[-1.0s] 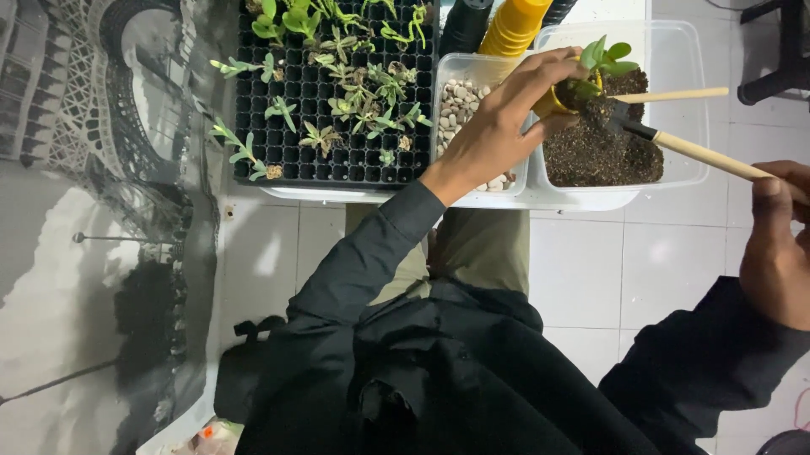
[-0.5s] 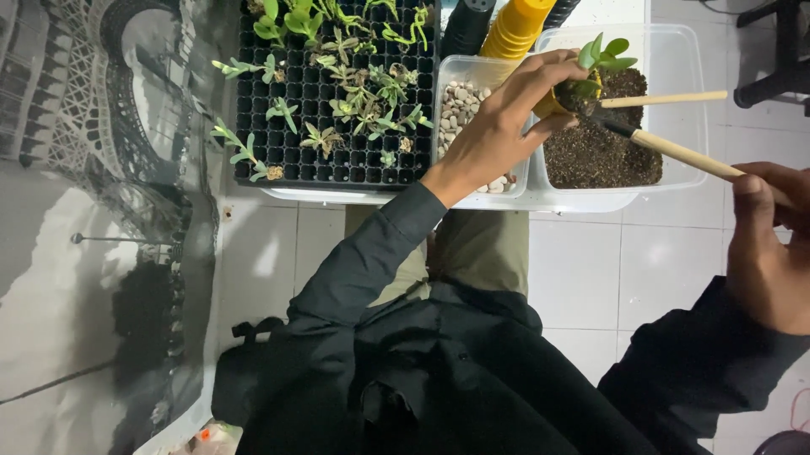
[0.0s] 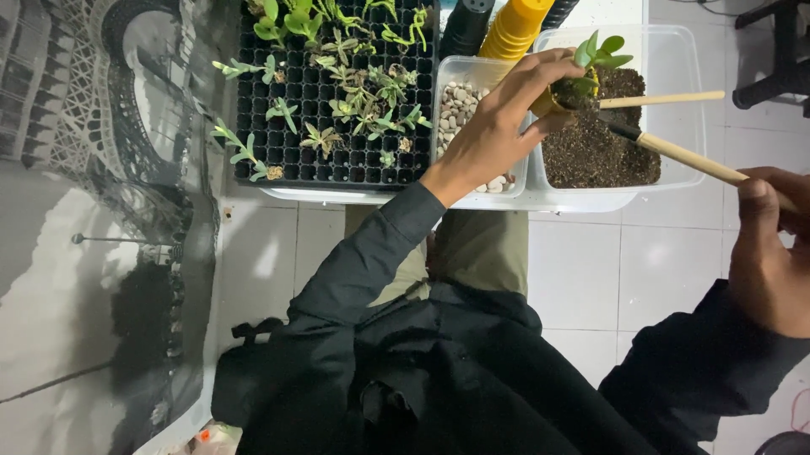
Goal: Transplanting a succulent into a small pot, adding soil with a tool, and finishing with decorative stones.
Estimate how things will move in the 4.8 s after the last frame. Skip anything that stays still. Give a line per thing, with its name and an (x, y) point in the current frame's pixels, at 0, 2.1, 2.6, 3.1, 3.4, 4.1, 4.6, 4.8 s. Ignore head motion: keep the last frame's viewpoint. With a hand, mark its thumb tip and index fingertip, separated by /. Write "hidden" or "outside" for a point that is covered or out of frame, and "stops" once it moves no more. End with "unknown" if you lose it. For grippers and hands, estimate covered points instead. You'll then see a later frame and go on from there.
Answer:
small yellow pot with succulent: (570, 90) (570, 85) (564, 79) (517, 77) (492, 76) (490, 69) (484, 82) (490, 86)
small trowel with wooden handle: (680, 153) (674, 180) (660, 171) stops
left hand: (563, 120)/(576, 74) (568, 114)/(578, 73) (563, 108)/(563, 55) (523, 107)/(508, 47) (501, 104)/(478, 41) (499, 104)/(469, 30) (490, 115)/(449, 32) (494, 119)/(452, 33)
right hand: (757, 178)/(740, 182) (740, 201)/(730, 191) (705, 193)/(705, 173) (734, 151)/(765, 135) (552, 166)/(536, 166) (485, 159)/(470, 159) (489, 148)/(487, 153) (509, 140)/(502, 151)

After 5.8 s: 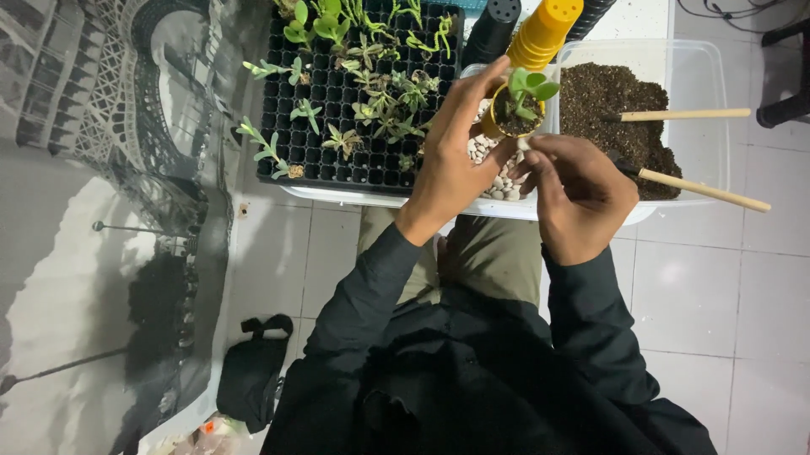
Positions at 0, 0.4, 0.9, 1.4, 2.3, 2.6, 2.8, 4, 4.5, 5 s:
small yellow pot with succulent: (515, 111) (520, 118) (517, 115) (519, 116) (520, 112) (520, 109) (521, 107) (540, 117) (540, 116) (540, 110)
flat whitish pebble: (523, 144) (520, 131) (518, 128) (518, 127) (518, 127) (514, 122) (515, 121) (528, 124) (529, 122) (527, 117)
round white pebble: hidden hidden hidden hidden (574, 161) (604, 133) (599, 126) (557, 117) stops
left hand: (521, 137)/(494, 66) (514, 149)/(507, 79) (521, 142)/(503, 74) (518, 142)/(512, 76) (529, 137)/(512, 71) (522, 138)/(493, 64) (526, 140)/(495, 66) (532, 148)/(520, 80) (532, 151)/(519, 81) (532, 143)/(517, 77)
right hand: (532, 147)/(532, 146) (537, 133)/(530, 133) (524, 150)/(524, 136) (521, 146)/(521, 127) (542, 156)/(541, 139) (606, 156)/(615, 101) (604, 134)/(609, 109) (560, 119)/(564, 117) (556, 117)/(560, 116) (568, 122)/(563, 119)

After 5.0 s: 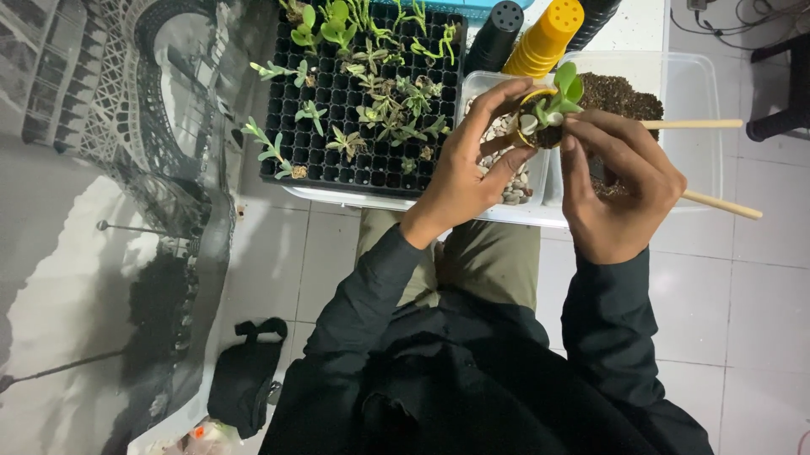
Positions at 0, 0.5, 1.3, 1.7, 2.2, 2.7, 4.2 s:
small yellow pot with succulent: (540, 118) (527, 107) (520, 97) (516, 96) (514, 97) (524, 102) (533, 105)
flat whitish pebble: (528, 124) (510, 106) (501, 97) (496, 96) (495, 96) (505, 97) hidden
round white pebble: (556, 119) (537, 104) (528, 97) (525, 94) (523, 94) (533, 104) (539, 108)
small pale pebble: hidden hidden hidden hidden (521, 145) (572, 112) hidden
left hand: (531, 149)/(518, 85) (512, 136)/(500, 74) (502, 129)/(489, 63) (500, 127)/(490, 62) (502, 129)/(489, 60) (507, 131)/(497, 66) (513, 130)/(512, 65)
right hand: (568, 128)/(563, 125) (555, 143)/(573, 135) (499, 180)/(486, 179) (505, 175)/(485, 172) (522, 151)/(525, 135) (573, 113)/(579, 107) (579, 100)/(561, 84)

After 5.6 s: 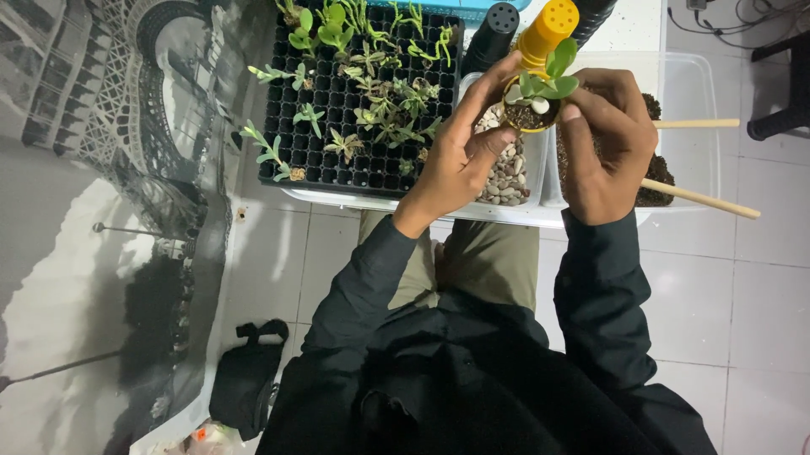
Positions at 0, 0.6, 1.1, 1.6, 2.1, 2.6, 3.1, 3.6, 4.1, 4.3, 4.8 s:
small yellow pot with succulent: (532, 104) (526, 102) (515, 93) (513, 93) (516, 96) (509, 95) stops
flat whitish pebble: hidden (509, 93) (497, 87) (497, 87) (502, 92) (495, 91) stops
round white pebble: (539, 105) (534, 103) (522, 94) (521, 94) (525, 97) (516, 93) stops
oval white pebble: hidden hidden hidden hidden hidden hidden (513, 131) (515, 127) (508, 108) stops
left hand: (512, 131)/(506, 61) (510, 129)/(500, 60) (496, 121)/(483, 57) (497, 121)/(483, 59) (505, 124)/(488, 64) (497, 122)/(482, 65) (499, 118)/(481, 64) (501, 121)/(486, 64) (492, 129)/(485, 64) stops
right hand: (568, 103)/(551, 86) (566, 117)/(543, 101) (553, 137)/(535, 157) (490, 178)/(473, 147) (481, 154)/(475, 140) (495, 138)/(490, 132) (516, 130)/(516, 136) (521, 133)/(518, 125) (519, 110)/(516, 103) (514, 114)/(509, 110) (505, 128)/(510, 110)

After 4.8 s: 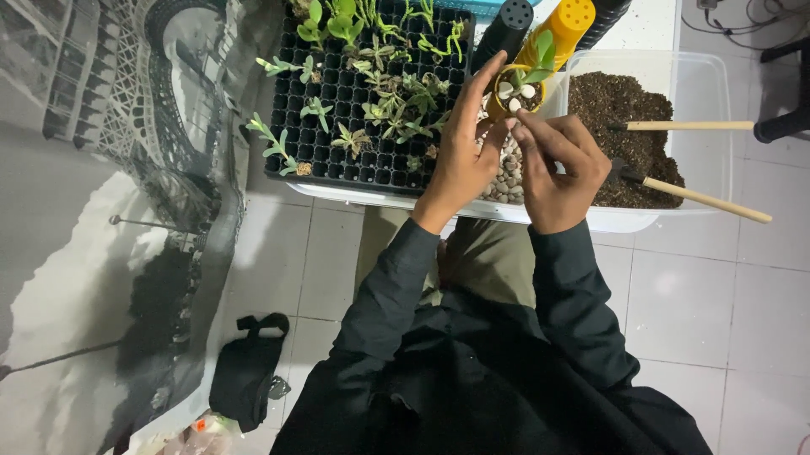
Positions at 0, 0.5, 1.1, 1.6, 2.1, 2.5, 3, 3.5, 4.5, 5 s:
round white pebble: (528, 91) (528, 93) (527, 92) (524, 92) (532, 99) stops
left hand: (506, 126)/(494, 61) (495, 131)/(494, 63) (504, 124)/(493, 67) (506, 115)/(490, 60) (495, 117)/(484, 59) (496, 121)/(499, 71) (502, 124)/(513, 81) (504, 128)/(506, 75) stops
right hand: (516, 127)/(522, 108) (518, 123)/(520, 103) (544, 120)/(549, 116) (558, 112)/(558, 96) (582, 111)/(587, 111) (590, 89)/(560, 99) (568, 84)/(572, 56) (557, 86)/(558, 58) (559, 97)/(556, 52) (565, 100)/(560, 61)

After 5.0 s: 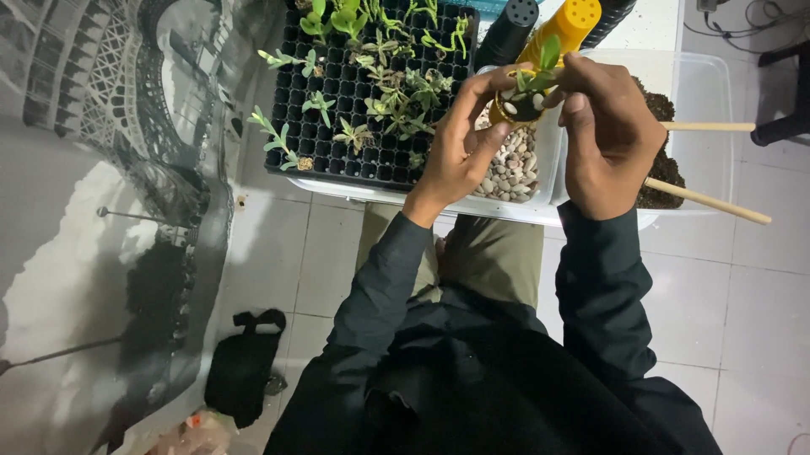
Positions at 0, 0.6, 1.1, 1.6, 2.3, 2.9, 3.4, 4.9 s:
small yellow pot with succulent: (521, 102) (519, 104) (522, 109) (524, 108) (526, 107) (526, 103) (526, 106) (539, 106)
small grey pebble: hidden (603, 93) (530, 109) (531, 108) hidden hidden hidden hidden
left hand: (507, 124)/(513, 76) (504, 126)/(512, 80) (512, 131)/(518, 88) (511, 130)/(516, 87) (508, 128)/(514, 84) (512, 123)/(522, 82) (515, 125)/(524, 81) (518, 132)/(530, 130)
right hand: (574, 97)/(569, 57) (594, 91)/(604, 84) (529, 107)/(543, 95) (569, 121)/(545, 118) (564, 121)/(540, 113) (551, 127)/(526, 113) (548, 131)/(523, 113) (548, 102)/(568, 56)

